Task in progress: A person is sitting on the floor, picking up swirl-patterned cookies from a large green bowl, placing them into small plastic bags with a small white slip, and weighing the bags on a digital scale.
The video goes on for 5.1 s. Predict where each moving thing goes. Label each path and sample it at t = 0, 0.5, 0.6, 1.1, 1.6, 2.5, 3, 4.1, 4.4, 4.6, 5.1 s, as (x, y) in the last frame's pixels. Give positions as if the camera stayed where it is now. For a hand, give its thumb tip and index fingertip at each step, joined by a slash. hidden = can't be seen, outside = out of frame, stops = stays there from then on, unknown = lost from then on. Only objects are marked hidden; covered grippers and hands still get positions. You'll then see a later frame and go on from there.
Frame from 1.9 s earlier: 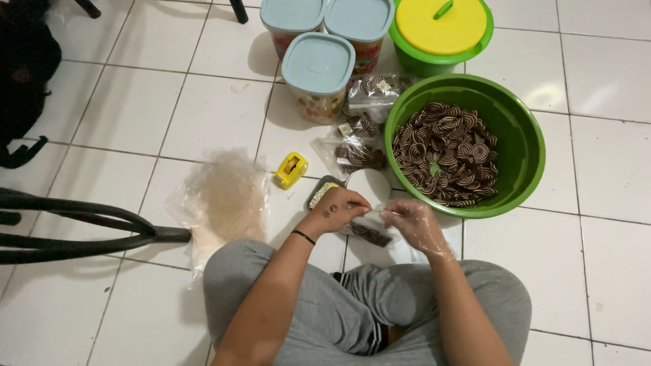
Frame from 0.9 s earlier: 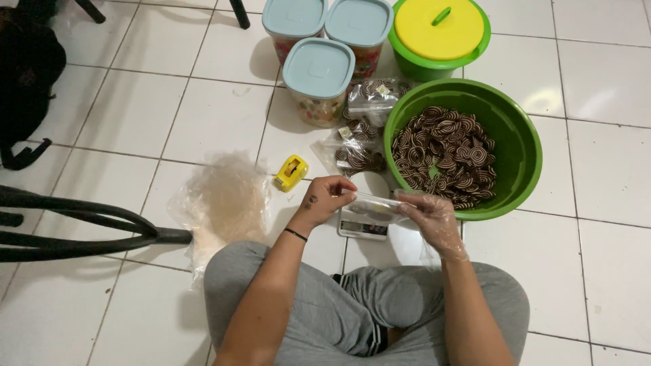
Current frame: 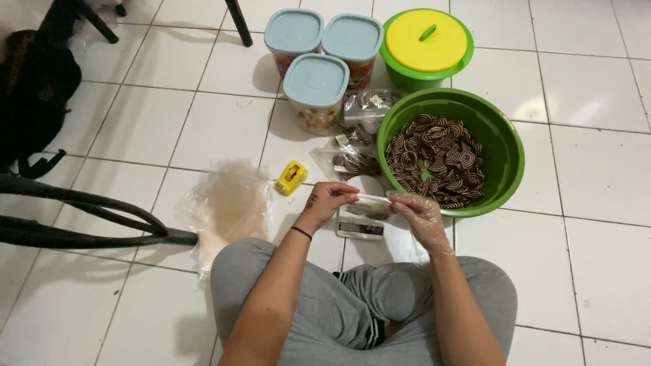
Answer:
small plastic bag filled with swirl cookies: (368, 206) (367, 217) (369, 213) (369, 207) (370, 213) (367, 215) (368, 215) (361, 228) (352, 230) (337, 224) (291, 162)
left hand: (354, 199)/(357, 190) (354, 198)/(359, 191) (354, 198)/(360, 192) (357, 196)/(358, 189) (356, 198)/(359, 190) (353, 194)/(359, 187) (351, 203)/(357, 194) (347, 208)/(349, 209) (345, 209)/(348, 211) (329, 206)/(331, 204) (289, 187)/(288, 184)
right hand: (393, 205)/(391, 198) (392, 204)/(392, 198) (394, 206)/(393, 199) (392, 203)/(394, 198) (394, 200)/(393, 195) (395, 204)/(395, 196) (386, 209)/(387, 199) (377, 220)/(377, 214) (367, 229)/(365, 223) (353, 220)/(346, 211) (296, 167)/(301, 162)

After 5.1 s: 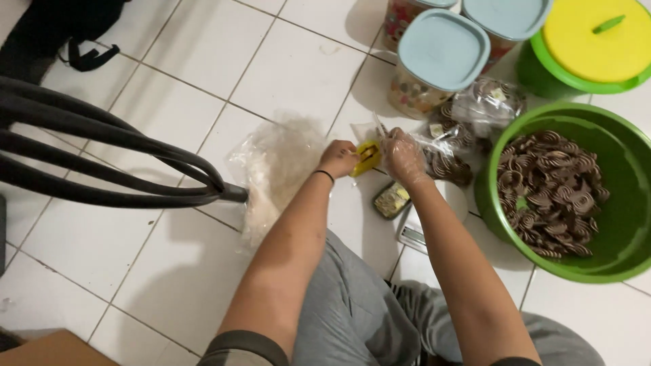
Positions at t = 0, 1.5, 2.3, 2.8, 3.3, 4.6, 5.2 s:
small plastic bag filled with swirl cookies: (374, 135) (374, 134) (372, 135) (370, 135) (387, 135) (460, 227) (464, 233)
left hand: (358, 159)/(356, 154) (349, 154)/(350, 155) (340, 153)/(342, 160) (341, 164)/(340, 171) (356, 143)/(357, 141) (453, 204)/(459, 187) (463, 218)/(454, 173)
right hand: (380, 143)/(385, 138) (368, 156)/(365, 156) (366, 156)/(363, 156) (367, 156)/(365, 155) (393, 142)/(391, 137) (475, 222)/(478, 220) (470, 224)/(473, 219)

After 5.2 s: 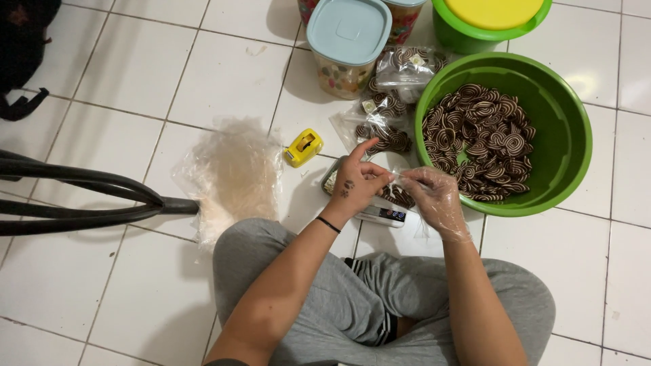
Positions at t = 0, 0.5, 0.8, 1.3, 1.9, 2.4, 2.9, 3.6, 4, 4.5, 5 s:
small plastic bag filled with swirl cookies: (395, 192) (398, 190) (396, 196) (390, 201) (386, 195) (388, 208) (380, 205) (382, 200) (403, 118) (401, 71) (397, 72)
left hand: (391, 179)/(377, 140) (391, 177)/(379, 144) (389, 176)/(377, 145) (391, 186)/(385, 178) (383, 183)/(384, 180) (386, 192)/(389, 191) (381, 185)/(383, 181) (381, 182)/(383, 179) (370, 153)/(355, 127) stops
right hand: (396, 182)/(399, 177) (400, 181)/(402, 176) (395, 186)/(396, 182) (407, 191)/(408, 189) (398, 189)/(402, 182) (394, 203)/(392, 200) (389, 195)/(385, 195) (392, 193)/(393, 186) (421, 122)/(424, 111) (415, 85)/(418, 84) (417, 75)/(419, 74)

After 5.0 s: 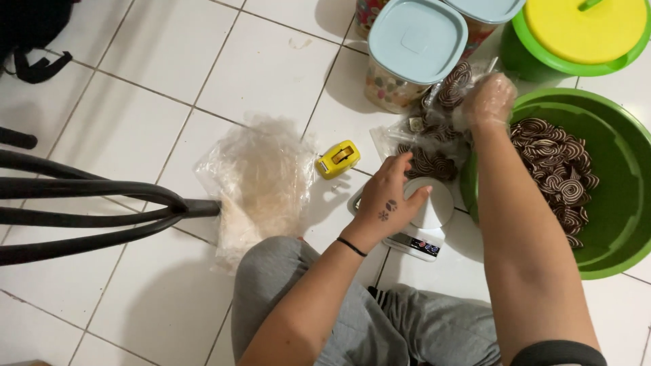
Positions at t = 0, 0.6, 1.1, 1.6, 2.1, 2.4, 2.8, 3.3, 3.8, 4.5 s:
small plastic bag filled with swirl cookies: (455, 85) (451, 81) (452, 97) (447, 101) (455, 97) stops
empty clear plastic bag: hidden hidden hidden hidden hidden hidden hidden hidden (254, 177) (253, 190)
left hand: (427, 189)/(408, 156) (424, 188)/(412, 155) (428, 189)/(411, 157) (430, 189)/(415, 159) (430, 186)/(415, 157) (417, 182)/(406, 152) (314, 191)/(307, 170) (244, 215)/(236, 197) stops
right hand: (477, 92)/(479, 91) (472, 79)/(474, 83) (476, 94)/(477, 99) (461, 111)/(462, 115) (460, 122)/(458, 126) (430, 169)/(437, 170) (371, 257)/(373, 245) (283, 212)/(274, 183) (266, 194)/(267, 190) (263, 194)/(262, 180)

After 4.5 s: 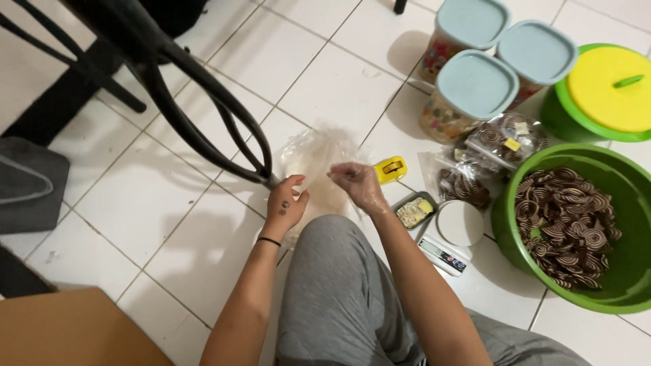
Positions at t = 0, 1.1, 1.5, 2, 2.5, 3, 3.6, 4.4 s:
empty clear plastic bag: (323, 175) (476, 237) (482, 229) (490, 232) (479, 245) (489, 236) (491, 244) (497, 236)
left hand: (307, 193)/(303, 180) (464, 221)/(464, 221) (463, 200)/(464, 199) (468, 203)/(472, 209) (456, 208)/(436, 188) (498, 275)/(483, 257) (486, 231)/(478, 238) (504, 256)/(493, 259)
right hand: (331, 180)/(332, 169) (504, 270)/(514, 238) (514, 254)/(520, 234) (545, 249)/(545, 238) (529, 245)/(532, 258) (493, 242)/(485, 258) (515, 241)/(502, 250) (504, 243)/(507, 230)

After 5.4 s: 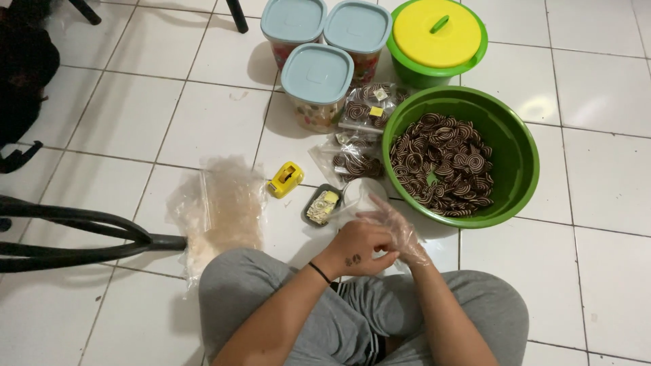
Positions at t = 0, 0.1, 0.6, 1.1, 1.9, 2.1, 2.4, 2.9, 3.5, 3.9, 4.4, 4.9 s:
empty clear plastic bag: (358, 206) (363, 209) (358, 225) (359, 226) (361, 225) (365, 221) (361, 239) (366, 241) (370, 253) (375, 235) (382, 218) (379, 215)
left hand: (395, 249)/(380, 255) (380, 214)/(375, 220) (361, 203)/(367, 208) (346, 195)/(351, 207) (343, 201)/(350, 210) (350, 203)/(357, 207) (348, 206)/(355, 211) (356, 209)/(359, 218) (369, 227)/(374, 225) (365, 218)/(369, 220) (382, 237)/(376, 226) (360, 206)/(361, 207)
right hand: (376, 233)/(375, 190) (364, 214)/(364, 205) (367, 231)/(356, 232) (364, 235)/(360, 221) (382, 257)/(372, 213) (384, 245)/(379, 221) (370, 266)/(367, 220) (378, 247)/(372, 230) (375, 276)/(371, 252) (387, 258)/(376, 242) (405, 180)/(420, 139) (399, 185)/(397, 176)

